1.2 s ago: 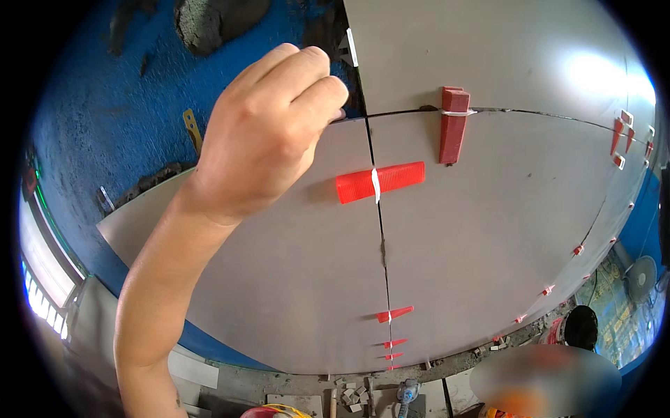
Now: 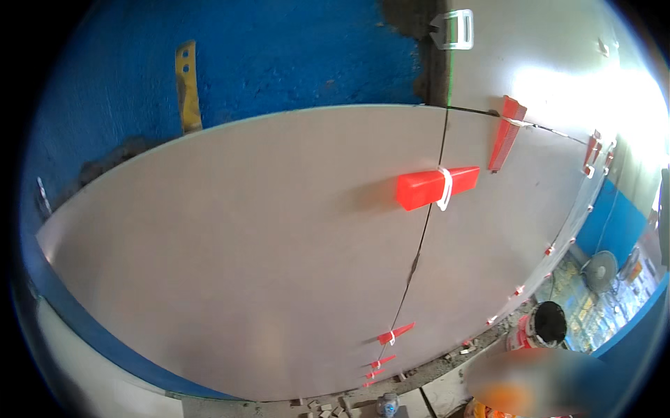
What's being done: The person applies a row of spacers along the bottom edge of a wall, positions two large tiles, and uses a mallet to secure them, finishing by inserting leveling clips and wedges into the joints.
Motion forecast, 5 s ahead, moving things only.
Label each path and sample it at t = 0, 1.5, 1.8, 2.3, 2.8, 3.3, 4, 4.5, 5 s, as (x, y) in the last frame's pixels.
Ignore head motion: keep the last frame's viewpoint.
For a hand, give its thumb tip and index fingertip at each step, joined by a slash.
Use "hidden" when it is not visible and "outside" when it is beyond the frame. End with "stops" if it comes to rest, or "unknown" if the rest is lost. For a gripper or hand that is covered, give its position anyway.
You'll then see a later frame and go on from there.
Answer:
white rubber mallet: hidden hidden hidden (615, 373) (627, 254) (633, 96) hidden (623, 61) (623, 162)
left hand: outside (412, 413)/outside (510, 321)/(504, 327) (585, 166)/(585, 163) (574, 179)/(575, 170) (615, 83)/(616, 72) (612, 85)/(611, 70) (615, 89)/(612, 75) (615, 78)/(617, 68)

